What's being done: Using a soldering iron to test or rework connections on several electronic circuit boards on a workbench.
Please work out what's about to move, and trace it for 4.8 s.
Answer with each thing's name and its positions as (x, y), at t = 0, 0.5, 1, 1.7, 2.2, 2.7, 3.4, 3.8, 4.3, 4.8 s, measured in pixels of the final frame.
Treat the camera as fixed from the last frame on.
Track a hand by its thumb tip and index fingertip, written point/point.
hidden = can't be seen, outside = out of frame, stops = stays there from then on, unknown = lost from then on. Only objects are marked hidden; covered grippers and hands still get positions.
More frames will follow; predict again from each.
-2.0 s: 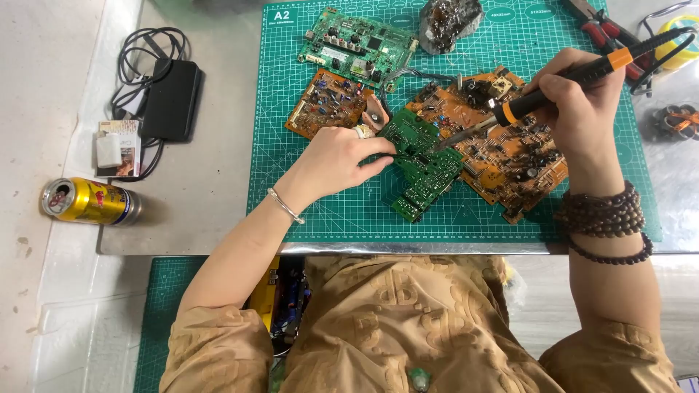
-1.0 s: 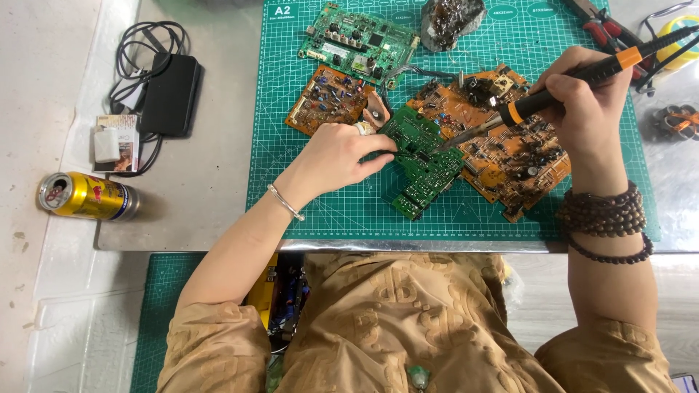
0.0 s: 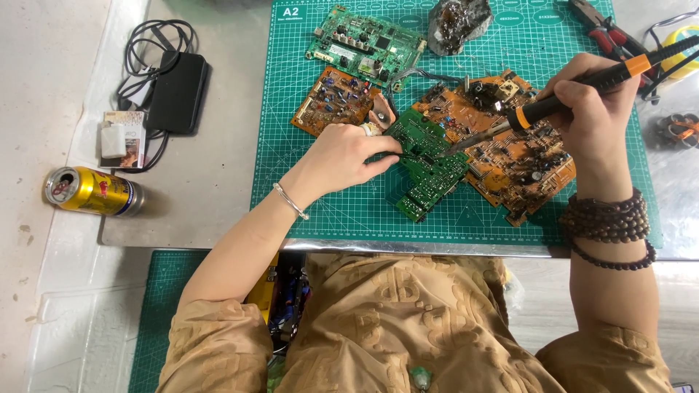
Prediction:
right hand: (560, 83)/(550, 98) (562, 83)/(554, 98) (562, 84)/(550, 100) (567, 81)/(556, 97) (566, 82)/(555, 96) (565, 83)/(555, 96) (566, 81)/(557, 93) (555, 83)/(545, 94) (551, 84)/(538, 97) (552, 83)/(537, 94)

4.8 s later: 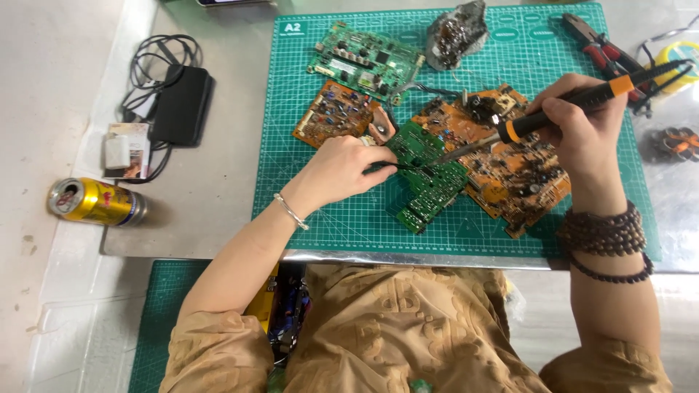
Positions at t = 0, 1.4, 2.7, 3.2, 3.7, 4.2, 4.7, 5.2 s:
right hand: (547, 100)/(533, 110) (553, 101)/(540, 115) (558, 101)/(549, 115) (557, 101)/(547, 117) (557, 101)/(544, 115) (552, 100)/(538, 114) (547, 102)/(533, 113) (545, 103)/(530, 114)

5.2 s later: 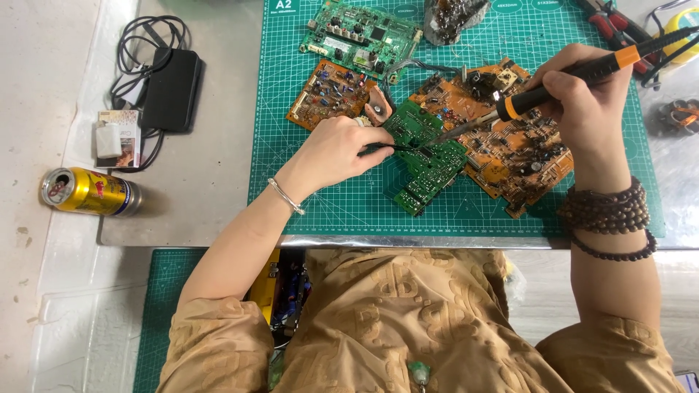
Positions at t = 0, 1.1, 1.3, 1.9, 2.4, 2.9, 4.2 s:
black and orange soldering iron: (544, 94) (549, 93) (550, 93) (556, 93) (556, 94) (559, 95) (551, 94)
right hand: (548, 75)/(532, 87) (552, 75)/(539, 89) (553, 73)/(540, 88) (559, 74)/(544, 90) (561, 73)/(547, 92) (561, 73)/(548, 91) (555, 74)/(540, 89)

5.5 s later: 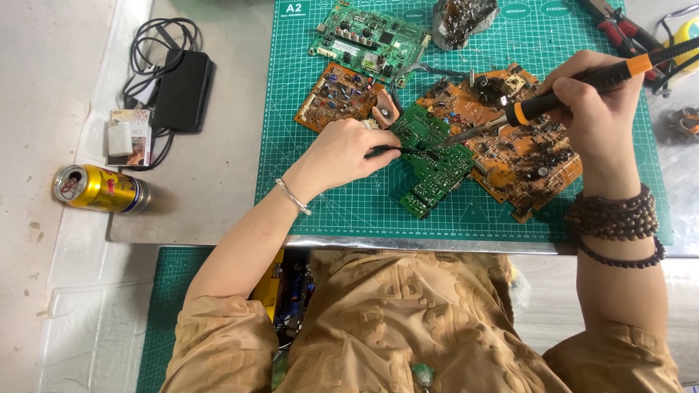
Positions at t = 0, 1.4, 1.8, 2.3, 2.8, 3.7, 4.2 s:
right hand: (559, 82)/(543, 93) (566, 79)/(553, 95) stops

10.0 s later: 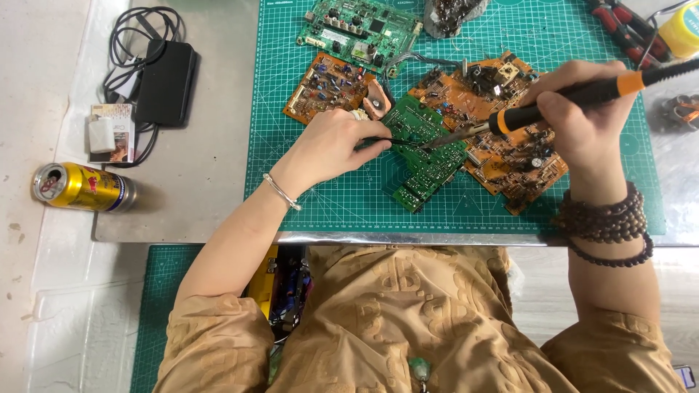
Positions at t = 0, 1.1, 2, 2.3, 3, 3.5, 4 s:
black and orange soldering iron: (543, 110) (536, 133) (533, 135) (533, 135) (537, 136) (540, 137) (545, 138)
right hand: (542, 92)/(533, 99) (529, 119)/(522, 121) (525, 121)/(518, 124) (525, 123)/(520, 125) (530, 124)/(528, 130) (532, 122)/(531, 132) (538, 124)/(532, 129)

